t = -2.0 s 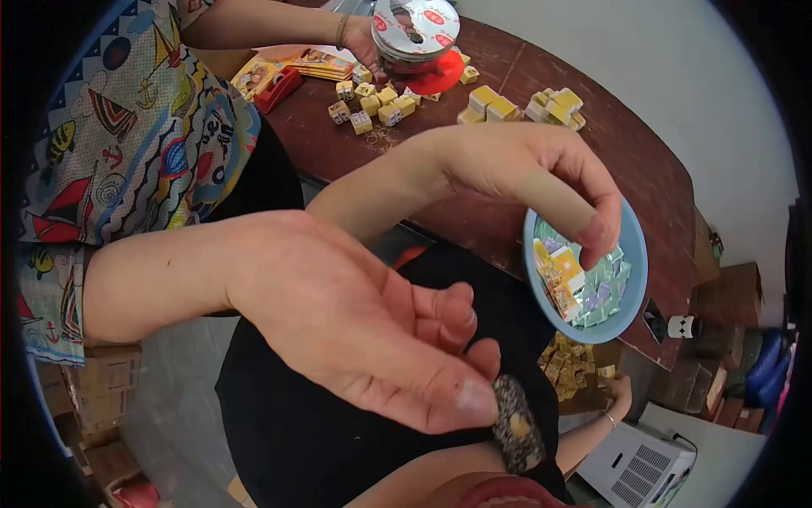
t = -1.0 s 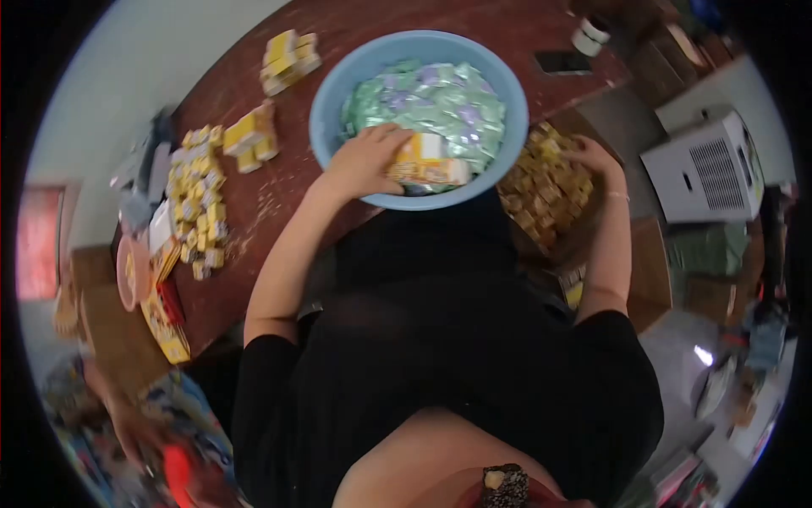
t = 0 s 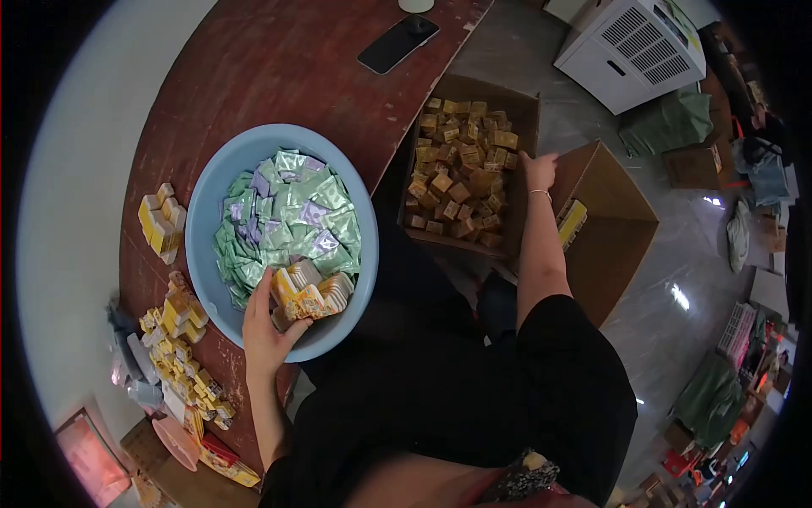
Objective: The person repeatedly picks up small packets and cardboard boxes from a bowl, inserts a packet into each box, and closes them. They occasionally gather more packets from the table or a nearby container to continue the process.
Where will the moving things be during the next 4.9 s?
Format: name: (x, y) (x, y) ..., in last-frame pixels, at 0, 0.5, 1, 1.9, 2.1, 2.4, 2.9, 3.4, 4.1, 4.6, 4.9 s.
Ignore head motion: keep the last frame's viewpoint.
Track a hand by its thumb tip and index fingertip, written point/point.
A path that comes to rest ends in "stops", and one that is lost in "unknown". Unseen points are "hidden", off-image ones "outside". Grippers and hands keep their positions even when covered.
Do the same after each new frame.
large cardboard box of yellow cartons: (468, 168) (466, 166) (475, 155) (390, 317) stops
small yellow carton: hidden hidden hidden (212, 333) (203, 351) (210, 351) (262, 317) (263, 328) (260, 346) (269, 334) (247, 330)
left hand: (309, 325)/(269, 271) (306, 323)/(262, 272) (302, 320)/(251, 275) (195, 368)/(217, 290) (179, 382)/(200, 301) (190, 380)/(213, 308) (233, 327)/(195, 324) (240, 332)/(241, 328) (234, 340)/(219, 321) (255, 343)/(252, 308) (233, 327)/(221, 294)
right hand: (526, 154)/(542, 159) (531, 173)/(534, 179) (532, 171)/(535, 178) (374, 312)/(366, 300) (426, 283)/(417, 276) (287, 330)/(265, 310) (259, 315)/(246, 293) (288, 371)/(254, 319) (284, 371)/(252, 340) (297, 363)/(260, 328) (257, 357)/(229, 306)

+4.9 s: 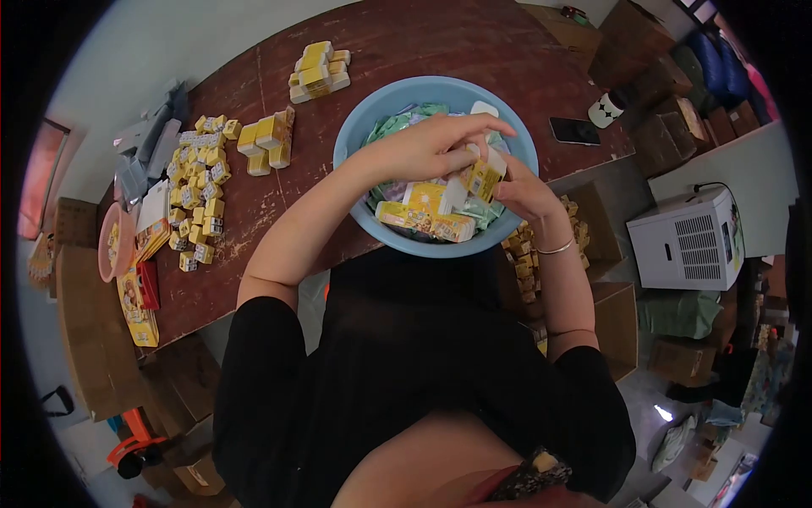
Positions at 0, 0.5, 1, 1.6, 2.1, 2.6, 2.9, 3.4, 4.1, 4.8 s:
small yellow carton: (483, 174) (496, 160) (501, 175) (498, 182) (505, 183) (527, 166) (530, 153) (485, 156) (474, 176) (479, 179)
left hand: (471, 163)/(516, 142) (477, 167)/(500, 141) (483, 179)/(504, 175) (496, 185)/(507, 175) (499, 189)/(509, 170) (462, 124)/(457, 108) (446, 104)/(438, 104) (480, 139)/(474, 141) (478, 175)/(483, 154) (472, 184)/(481, 168)
right hand: (488, 191)/(458, 153) (476, 176)/(469, 154) (481, 200)/(472, 175) (475, 195)/(477, 165) (473, 196)/(481, 159) (516, 167)/(510, 152) (529, 161)/(529, 143) (495, 163)/(490, 135) (475, 179)/(460, 162) (470, 196)/(472, 159)

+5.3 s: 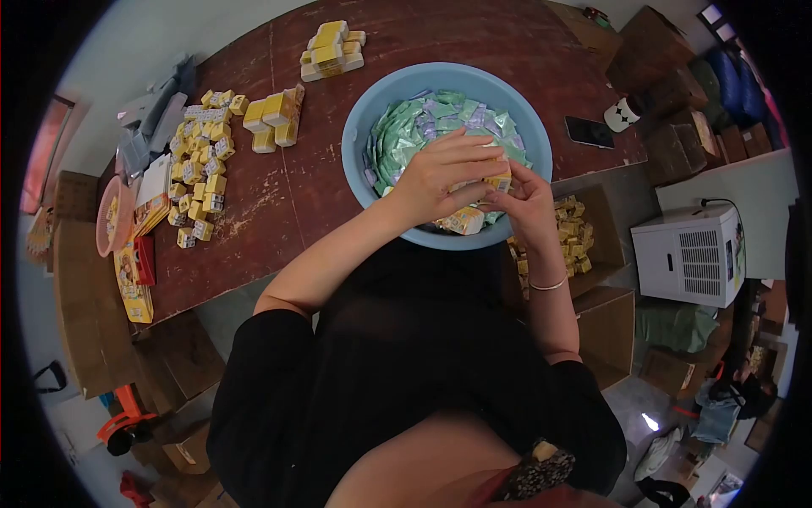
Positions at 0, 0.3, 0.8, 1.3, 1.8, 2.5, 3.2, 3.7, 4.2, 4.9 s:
small yellow carton: (496, 177) (546, 187) hidden hidden hidden hidden hidden hidden hidden hidden
small yellow carton: hidden hidden hidden (474, 181) (496, 162) (494, 180) (502, 177) (503, 177) (525, 170) (506, 154)
left hand: (488, 190)/(503, 167) (458, 213)/(492, 174) (435, 211)/(465, 166) (458, 175)/(477, 127) (470, 167)/(491, 142) (488, 186)/(508, 154) (495, 185)/(509, 170) (496, 178)/(507, 166) (471, 137)/(475, 117) (491, 135)/(487, 99)
right hand: (486, 195)/(490, 154) (544, 206)/(543, 171) (574, 201)/(588, 173) (480, 210)/(457, 166) (467, 187)/(468, 146) (474, 193)/(471, 165) (472, 186)/(481, 160) (472, 184)/(482, 160) (510, 170)/(509, 155) (503, 165)/(507, 139)

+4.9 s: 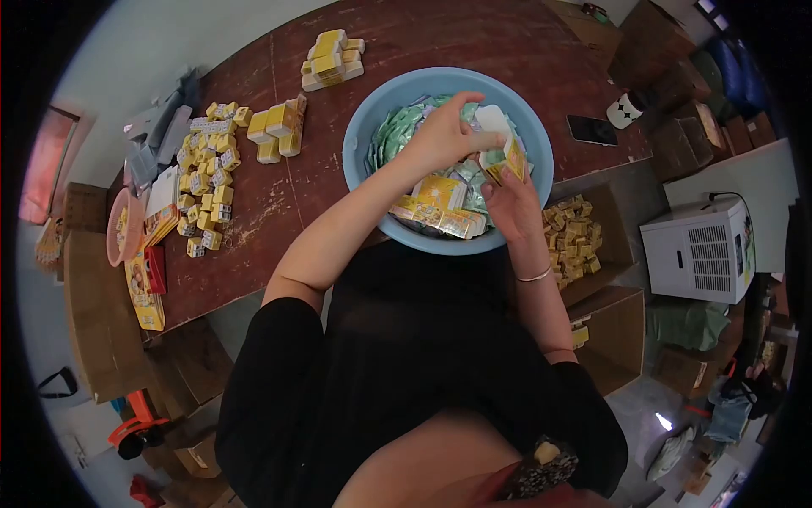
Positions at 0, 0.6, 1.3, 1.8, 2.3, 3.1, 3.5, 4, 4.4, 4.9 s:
small yellow carton: (504, 157) (486, 172) (478, 176) (475, 182) (502, 192) hidden hidden hidden hidden hidden
small yellow carton: hidden hidden hidden hidden hidden (467, 189) (497, 167) (488, 182) (486, 194) (485, 190)
left hand: (488, 139)/(483, 102) (481, 170)/(491, 154) (476, 191)/(488, 173) (469, 179)/(477, 167) (459, 213)/(478, 183) (457, 187)/(471, 175) (448, 154)/(442, 143) (462, 180)/(478, 168) (466, 197)/(490, 183) (480, 186)/(487, 174)
right hand: (501, 169)/(505, 142) (487, 179)/(471, 156) (474, 198)/(475, 158) (470, 200)/(472, 160) (502, 205)/(498, 172) (477, 216)/(458, 160) (468, 191)/(468, 150) (461, 210)/(458, 170) (465, 216)/(454, 189) (455, 207)/(458, 171)

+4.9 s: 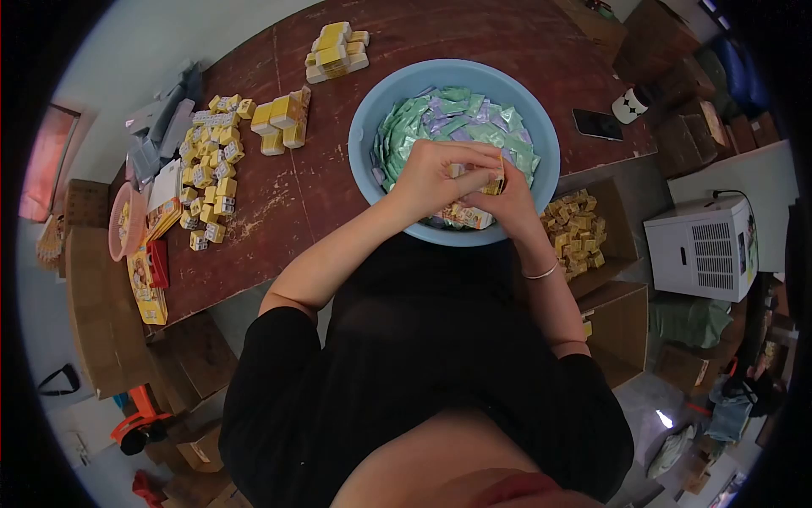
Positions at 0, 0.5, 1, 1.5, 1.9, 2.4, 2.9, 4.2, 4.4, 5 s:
small yellow carton: (494, 180) (501, 176) (546, 147) (527, 144) (514, 144) (494, 158) (501, 159) hidden hidden hidden
small foil packet: hidden hidden hidden (449, 98) (505, 129) hidden hidden hidden hidden hidden
left hand: (489, 177)/(495, 165) (488, 181)/(497, 164) (450, 107)/(450, 105) (445, 97)/(446, 100) (492, 114)/(487, 120) (501, 152)/(506, 137) (497, 178)/(514, 155) (116, 352)/(82, 256) (128, 431)/(99, 392) (170, 442)/(147, 414)
right hand: (463, 198)/(466, 162) (470, 194)/(476, 162) (542, 141)/(541, 128) (522, 148)/(521, 129) (515, 151)/(503, 128) (497, 164)/(481, 143) (496, 181)/(490, 145) unknown

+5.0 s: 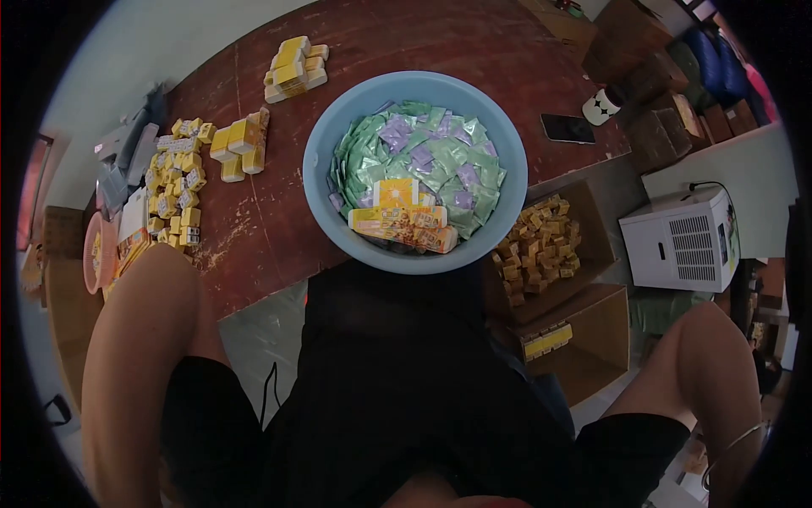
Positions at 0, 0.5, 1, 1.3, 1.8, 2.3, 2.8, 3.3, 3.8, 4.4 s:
small yellow carton: hidden hidden hidden hidden (440, 198) (467, 197) (464, 211) (470, 200) (469, 204) (490, 169)
left hand: (160, 483)/(135, 459) (175, 471)/(155, 453) (248, 330)/(228, 256) (393, 233)/(408, 180) (422, 189)/(444, 188) (442, 193)/(458, 188) (443, 213)/(467, 201) (461, 213)/(476, 198) (462, 204)/(473, 190) (389, 140)/(406, 130)

